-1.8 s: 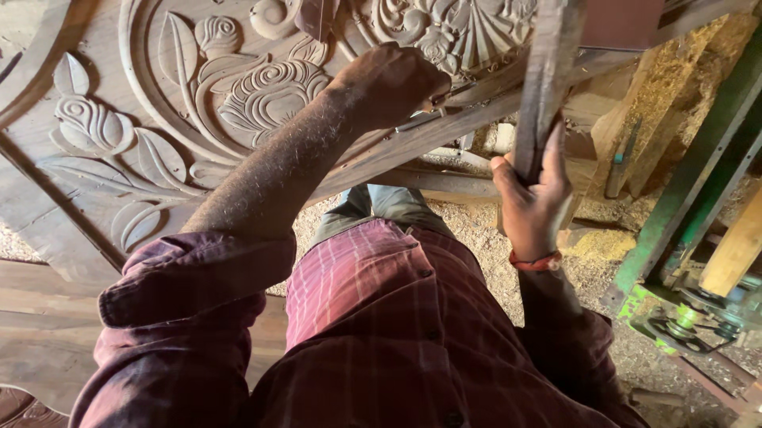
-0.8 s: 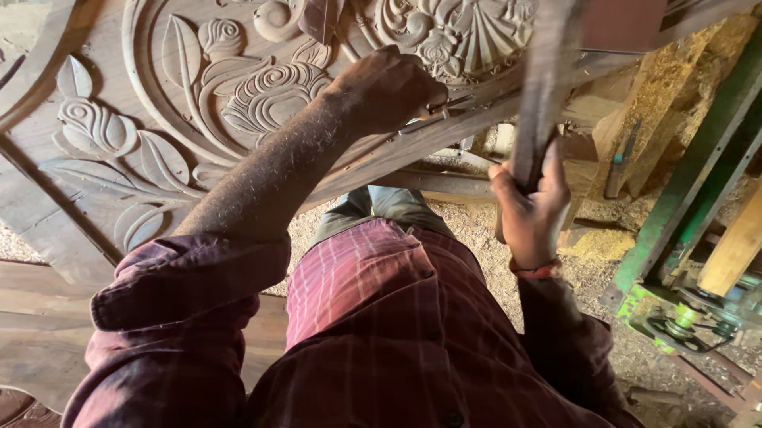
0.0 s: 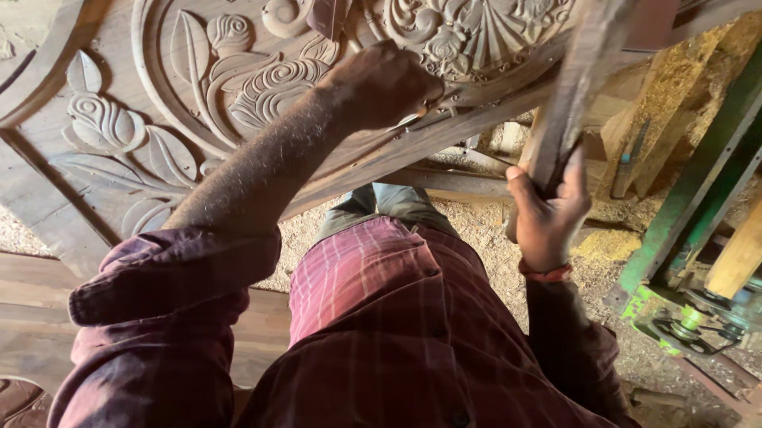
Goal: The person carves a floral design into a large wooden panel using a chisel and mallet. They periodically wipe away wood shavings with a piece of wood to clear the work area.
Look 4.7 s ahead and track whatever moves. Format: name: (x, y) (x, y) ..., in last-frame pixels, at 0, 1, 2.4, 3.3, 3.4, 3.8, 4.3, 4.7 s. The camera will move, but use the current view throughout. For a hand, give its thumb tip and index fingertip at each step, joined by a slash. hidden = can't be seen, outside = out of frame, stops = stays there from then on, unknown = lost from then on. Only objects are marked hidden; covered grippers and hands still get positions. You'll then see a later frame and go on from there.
wooden mallet stick: (568, 101) (479, 111) (480, 117) (540, 111) (523, 116) (476, 125) (526, 130) (539, 137)
thin metal chisel: (436, 100) (430, 114) (430, 116) (430, 115) (429, 116) (426, 120) stops
left hand: (426, 93)/(424, 93) (421, 103)/(429, 102) (426, 103)/(424, 104) (417, 108)/(426, 106) (417, 111)/(427, 109) (407, 111)/(432, 111) (413, 113)/(425, 117) (413, 115)/(414, 119)
right hand: (514, 170)/(562, 130) (477, 178)/(519, 132) (478, 180)/(530, 138) (485, 179)/(551, 140) (473, 183)/(538, 144) (471, 189)/(523, 155) (471, 189)/(507, 173) (471, 191)/(509, 171)

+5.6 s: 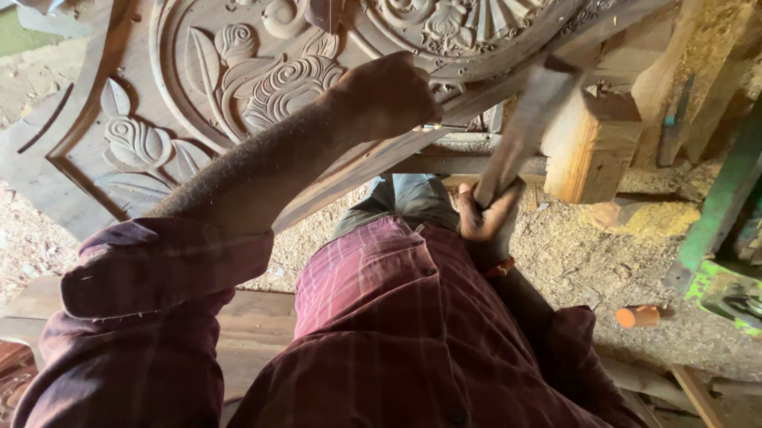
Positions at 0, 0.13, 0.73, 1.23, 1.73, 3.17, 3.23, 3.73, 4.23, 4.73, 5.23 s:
wooden mallet stick: (522, 137) (481, 133) (485, 135) (476, 140) (474, 149) (551, 118) (555, 110) (561, 85) (600, 70) (604, 59) (597, 46)
thin metal chisel: (431, 126) (430, 128) (430, 128) (432, 129) (433, 132) (346, 151) (353, 158) (341, 159) (374, 132) (409, 104) (447, 73)
left hand: (414, 117)/(419, 121) (420, 116)/(426, 119) (414, 114)/(417, 119) (415, 113)/(417, 119) (418, 119)/(417, 122) (348, 152)/(342, 147) (357, 163)/(351, 154) (355, 150)/(350, 141) (449, 112)/(442, 109) (465, 16)/(458, 20) (463, 63)/(460, 59)
right hand: (462, 189)/(495, 170) (457, 190)/(491, 169) (456, 194)/(490, 173) (448, 195)/(476, 177) (443, 194)/(471, 180) (515, 163)/(534, 164) (519, 157)/(537, 157) (535, 140)/(552, 123) (570, 128)/(585, 124) (577, 118)/(592, 110) (573, 117)/(589, 105)

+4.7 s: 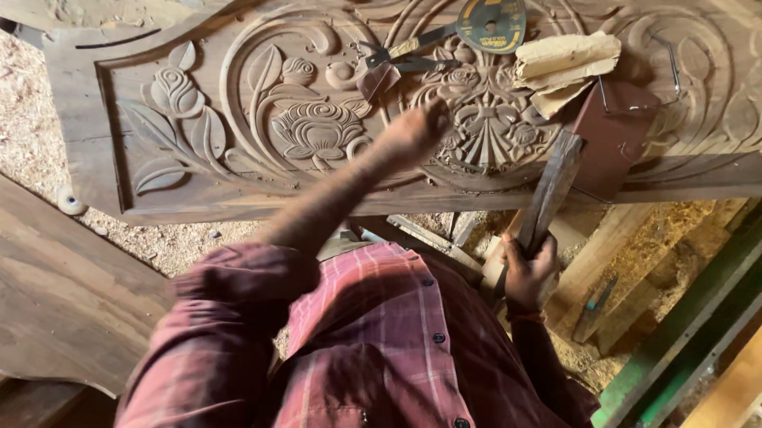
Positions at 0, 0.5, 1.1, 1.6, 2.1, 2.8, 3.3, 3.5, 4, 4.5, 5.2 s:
wooden mallet stick: (544, 202) (542, 190) (531, 191) (536, 180) (537, 175) (532, 175) (530, 171) (490, 179) (484, 177) (552, 159) (489, 168)
thin metal chisel: (382, 156) (421, 149) (429, 154) (435, 158) (438, 171) (438, 165) (440, 168) (441, 168) (435, 171) (416, 174) (418, 176)
left hand: (455, 117)/(451, 118) (435, 148)/(436, 145) (428, 154)/(444, 143) (433, 169)/(446, 159) (426, 172)/(447, 169) (430, 171)/(446, 163) (435, 166)/(450, 165) (431, 167)/(447, 167) (441, 168)/(461, 165) (448, 161)/(442, 165) (449, 160)/(444, 165)
right hand: (508, 237)/(522, 237) (505, 234)/(521, 232) (498, 233)/(513, 231) (499, 228)/(515, 224) (494, 223)/(512, 213) (489, 224)/(507, 214) (488, 224)/(506, 217) (466, 228)/(490, 220) (461, 228)/(483, 222) (502, 215)/(526, 205) (467, 223)/(488, 208)

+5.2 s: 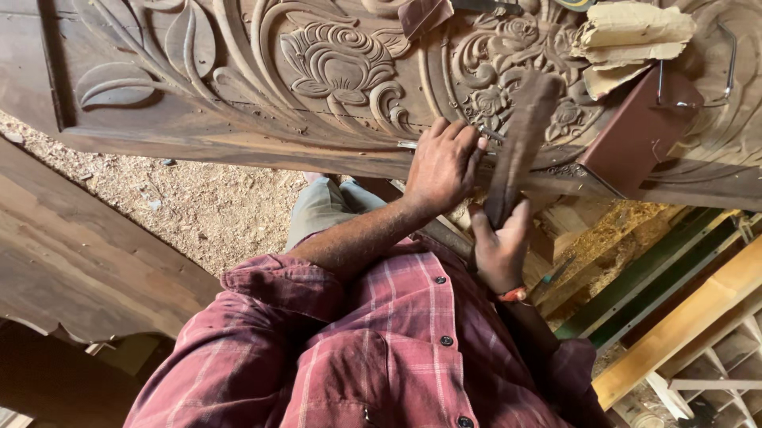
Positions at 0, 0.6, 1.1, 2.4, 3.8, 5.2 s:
wooden mallet stick: (516, 157) (544, 169) (513, 158) (577, 187) (517, 167) (467, 162)
thin metal chisel: (443, 149) (442, 148) (445, 150) (462, 149) (449, 157) (208, 152)
left hand: (485, 140)/(473, 143) (484, 143)/(470, 147) (485, 144)/(472, 148) (509, 144)/(490, 148) (486, 162)/(467, 163) (198, 110)/(219, 116)
right hand: (479, 208)/(502, 197) (479, 208)/(500, 200) (470, 208)/(492, 198) (526, 215)/(541, 214) (475, 213)/(488, 205) (436, 200)/(495, 175)

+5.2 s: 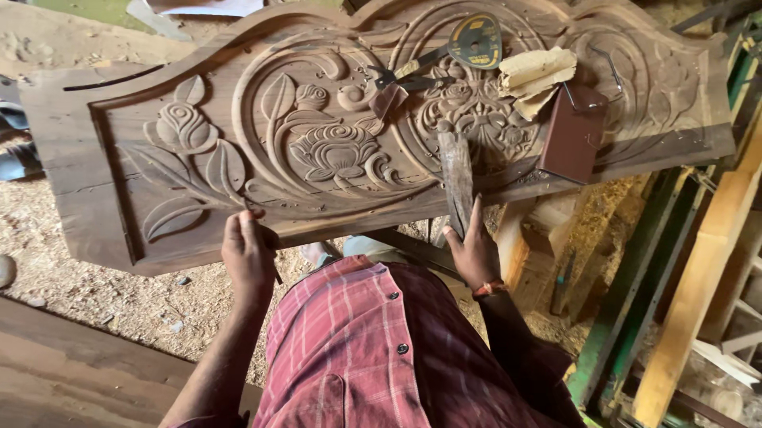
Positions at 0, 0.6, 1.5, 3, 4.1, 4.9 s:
wooden mallet stick: (458, 190) (457, 184) (449, 195) (459, 200) (434, 131) (379, 86)
thin metal chisel: (262, 244) (288, 228) (297, 237) (240, 213) (313, 100) (314, 97)
left hand: (250, 215)/(264, 215) (282, 221)/(276, 206) (301, 238)/(292, 222) (245, 221)/(242, 209) (306, 103)/(310, 94) (304, 102)/(309, 93)
right hand: (445, 227)/(483, 193) (446, 222)/(481, 186) (440, 233)/(469, 203) (442, 230)/(482, 208) (416, 182)/(429, 173) (366, 140)/(381, 120)

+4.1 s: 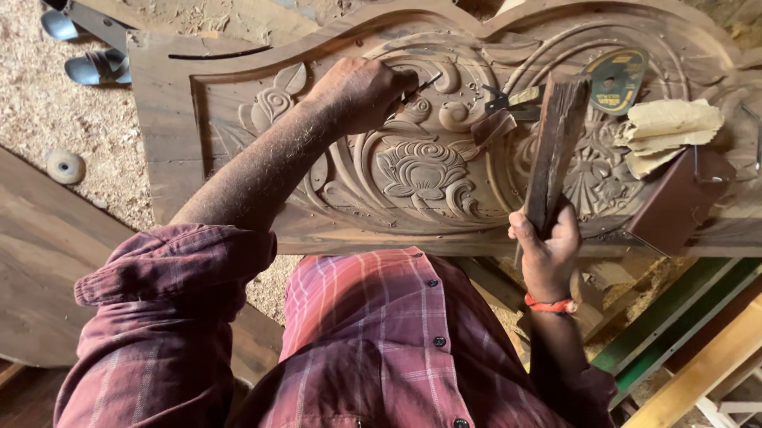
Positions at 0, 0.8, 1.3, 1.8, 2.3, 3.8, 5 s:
wooden mallet stick: (550, 160) (502, 104) (494, 165) (486, 178) (454, 244) (411, 253) (410, 235)
thin metal chisel: (407, 96) (411, 95) (349, 171) (373, 186) (379, 173) stops
left hand: (399, 99)/(405, 89) (399, 99)/(406, 90) (349, 180)/(346, 175) (366, 194)/(380, 183) (374, 185)/(398, 171) (371, 183)/(396, 167) (369, 188)/(398, 174)
right hand: (516, 215)/(531, 205) (474, 166)/(492, 141) (476, 218)/(489, 199) (471, 229)/(483, 205) (451, 250)/(478, 230) (437, 225)/(445, 222) (437, 214)/(442, 212)

